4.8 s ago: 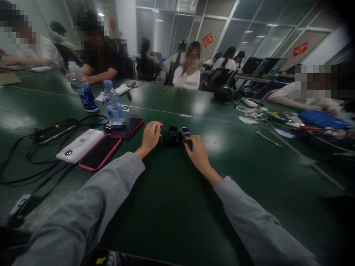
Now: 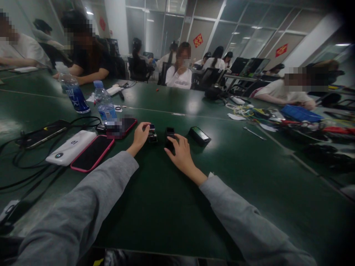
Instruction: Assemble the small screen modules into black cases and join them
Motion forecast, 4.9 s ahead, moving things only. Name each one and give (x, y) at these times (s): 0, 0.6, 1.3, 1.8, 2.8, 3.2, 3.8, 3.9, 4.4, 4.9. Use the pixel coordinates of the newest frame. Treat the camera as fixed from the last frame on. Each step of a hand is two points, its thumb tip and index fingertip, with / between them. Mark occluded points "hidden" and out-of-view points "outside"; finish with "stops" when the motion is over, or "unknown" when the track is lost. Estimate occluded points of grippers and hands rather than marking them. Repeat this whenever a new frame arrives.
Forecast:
small screen module with green circuit board: (152, 135) (159, 143) stops
left hand: (148, 126)/(150, 124) (153, 129)/(155, 128) (156, 128)/(159, 134) stops
right hand: (167, 149)/(168, 137) (169, 151)/(167, 140) (164, 154)/(166, 142) (166, 154)/(166, 142) (169, 145)/(172, 137) (173, 142)/(171, 137) (184, 137)/(180, 136) (185, 137)/(180, 136) (181, 138)/(179, 136) (174, 141)/(178, 136)

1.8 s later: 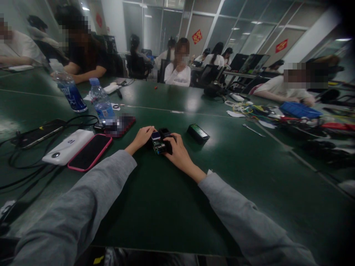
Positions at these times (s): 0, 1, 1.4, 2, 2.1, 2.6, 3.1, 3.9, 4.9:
black case: (166, 140) (168, 138) (167, 137) (170, 135) stops
right hand: (164, 152)/(165, 140) (167, 142)/(170, 135) (172, 140)/(169, 135) (182, 135)/(178, 134) (183, 135)/(179, 134) (179, 135)/(178, 134) (172, 139)/(176, 134) stops

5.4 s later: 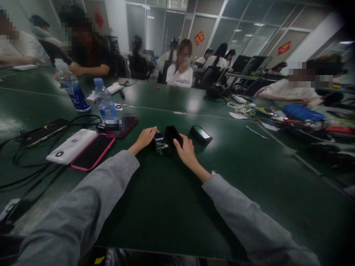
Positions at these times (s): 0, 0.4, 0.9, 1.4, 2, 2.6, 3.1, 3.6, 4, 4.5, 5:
black case: (174, 137) (173, 137) (173, 137) (173, 137) (174, 135) (171, 135) (267, 181) (333, 198) stops
right hand: (175, 139)/(177, 134) (175, 139)/(177, 134) (176, 140)/(178, 132) (174, 142)/(178, 133) (162, 155)/(159, 142) (173, 144)/(171, 134) (261, 197)/(254, 182) unknown

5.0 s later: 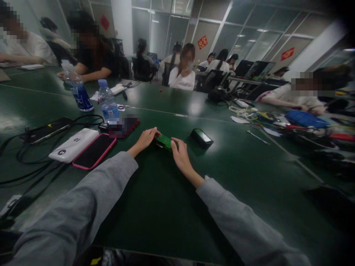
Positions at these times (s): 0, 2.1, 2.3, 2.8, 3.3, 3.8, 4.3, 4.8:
small screen module with green circuit board: (164, 141) hidden (181, 166) (157, 138) stops
black case: (329, 202) hidden (179, 172) (155, 142) stops

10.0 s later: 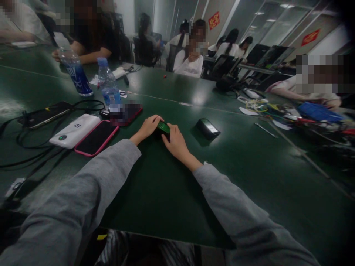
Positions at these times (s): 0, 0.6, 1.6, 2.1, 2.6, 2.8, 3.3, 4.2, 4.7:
small screen module with green circuit board: (209, 126) (209, 126) (209, 126) (209, 126) (209, 126) (209, 126) (209, 126) (204, 128) (176, 138)
black case: (161, 132) (161, 132) (161, 132) (164, 132) (159, 131) (159, 130) (159, 141) (156, 145) (155, 145)
black case: (206, 130) (206, 130) (206, 130) (206, 130) (206, 130) (206, 130) (206, 130) (202, 132) (182, 140)
left hand: (160, 117)/(163, 122) (160, 116)/(163, 121) (161, 116)/(164, 119) (162, 115)/(164, 120) (158, 113)/(162, 117) (158, 114)/(162, 118) (158, 123)/(160, 125) (156, 128)/(158, 131) (157, 128)/(156, 128)
right hand: (164, 135)/(166, 123) (164, 135)/(166, 123) (167, 135)/(165, 122) (164, 132)/(170, 122) (164, 137)/(159, 125) (158, 139)/(160, 125) (159, 157)/(161, 140) (205, 139)/(212, 131) (179, 146)/(189, 135)

